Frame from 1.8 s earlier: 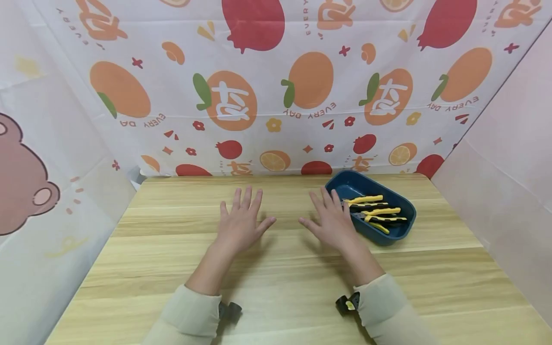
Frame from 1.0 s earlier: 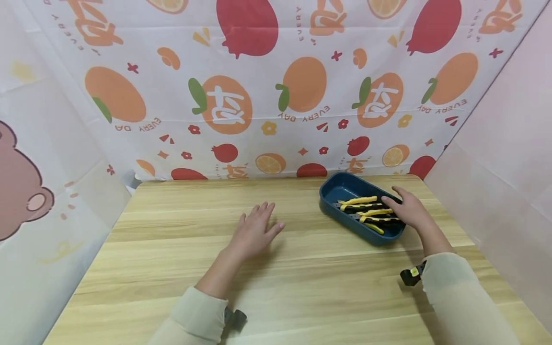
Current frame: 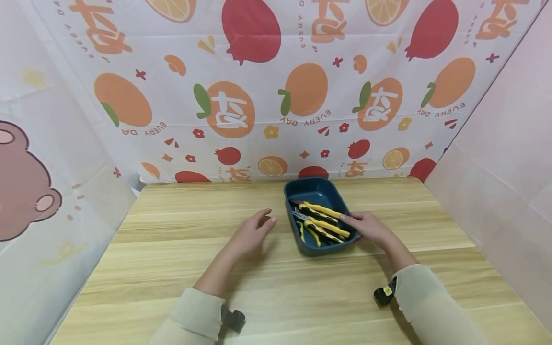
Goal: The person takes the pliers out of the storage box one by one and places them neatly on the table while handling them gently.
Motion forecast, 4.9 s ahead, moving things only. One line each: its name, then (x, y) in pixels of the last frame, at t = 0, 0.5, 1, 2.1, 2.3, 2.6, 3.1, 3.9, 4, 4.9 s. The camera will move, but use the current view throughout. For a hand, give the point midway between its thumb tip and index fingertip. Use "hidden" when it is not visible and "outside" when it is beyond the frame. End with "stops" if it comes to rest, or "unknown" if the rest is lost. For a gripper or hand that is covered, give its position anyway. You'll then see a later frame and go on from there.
dark blue storage box: (321, 216) (283, 219) (252, 219) (221, 222) stops
yellow and black combination pliers: (319, 210) (285, 213) (257, 212) (226, 215) (226, 214) (227, 215) (226, 216) (218, 217) (219, 217) (270, 200)
yellow and black combination pliers: (321, 225) (283, 229) (254, 228) (224, 231) stops
yellow and black needle-nose pliers: (305, 228) (269, 231) (239, 232) (209, 235) stops
left hand: (259, 214) (242, 212) (209, 213) (177, 222) (176, 217) stops
right hand: (327, 218) (291, 232) (262, 233) (233, 232) (233, 232) (233, 232) (225, 212) (200, 220) (201, 219) (253, 187)

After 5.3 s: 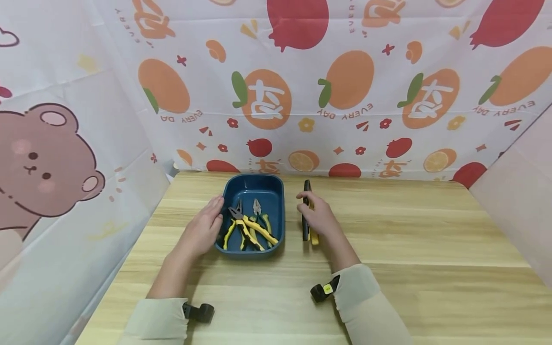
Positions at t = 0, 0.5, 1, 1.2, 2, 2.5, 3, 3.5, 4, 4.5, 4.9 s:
yellow and black combination pliers: (308, 211) (306, 222) (302, 222) stops
right hand: (282, 200) (279, 218) (276, 218) (275, 218) (276, 216) stops

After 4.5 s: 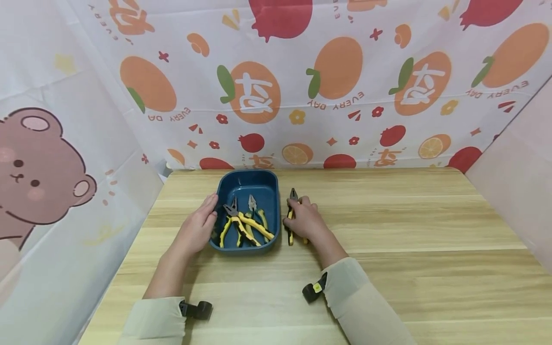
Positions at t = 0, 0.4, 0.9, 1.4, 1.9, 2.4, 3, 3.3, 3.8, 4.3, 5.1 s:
yellow and black combination pliers: (248, 222) (248, 222) (248, 222) (248, 222) (248, 222) (244, 220) (242, 212) (247, 203) (266, 187) (306, 194) (324, 215)
right hand: (271, 209) (271, 209) (270, 210) (272, 201) (220, 207) (218, 223) (221, 209) (224, 198) (240, 181) (283, 185) (306, 208)

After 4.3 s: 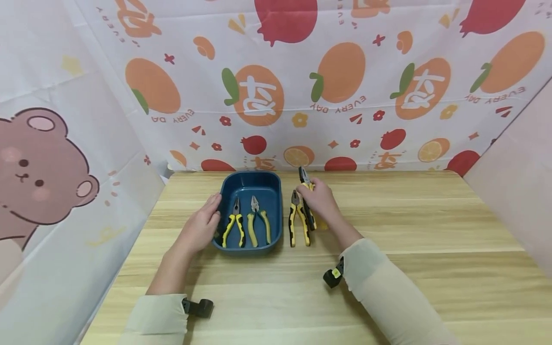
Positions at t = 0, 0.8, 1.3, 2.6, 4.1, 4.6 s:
yellow and black combination pliers: (308, 196) (326, 216) stops
right hand: (286, 187) (308, 209) (308, 207) (309, 203) (229, 214) (229, 221)

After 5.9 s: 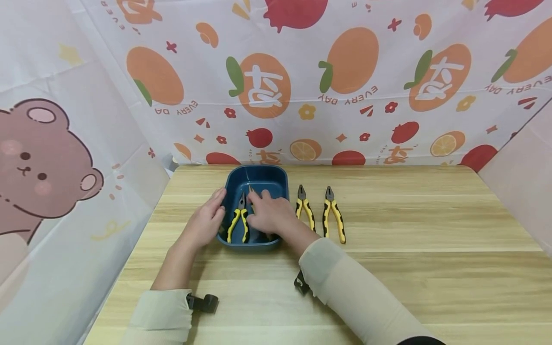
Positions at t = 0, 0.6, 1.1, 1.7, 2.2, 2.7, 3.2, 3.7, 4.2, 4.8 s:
green and yellow pliers: (258, 209) (259, 199) (268, 189) (328, 196) (353, 207) (356, 211) stops
right hand: (233, 210) (235, 188) (246, 173) (306, 182) (331, 193) (334, 198) stops

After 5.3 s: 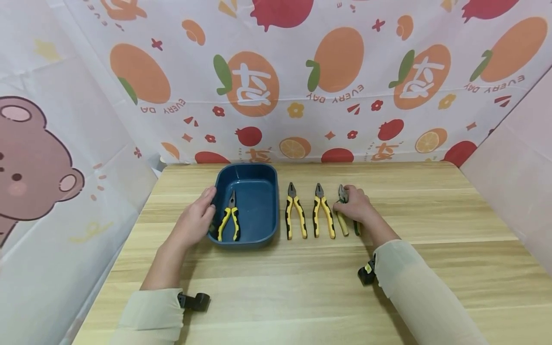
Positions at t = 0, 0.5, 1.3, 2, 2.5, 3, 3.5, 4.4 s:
yellow and black needle-nose pliers: (230, 215) (230, 215) (230, 217) (244, 213) (250, 194) (331, 189) (369, 204) hidden

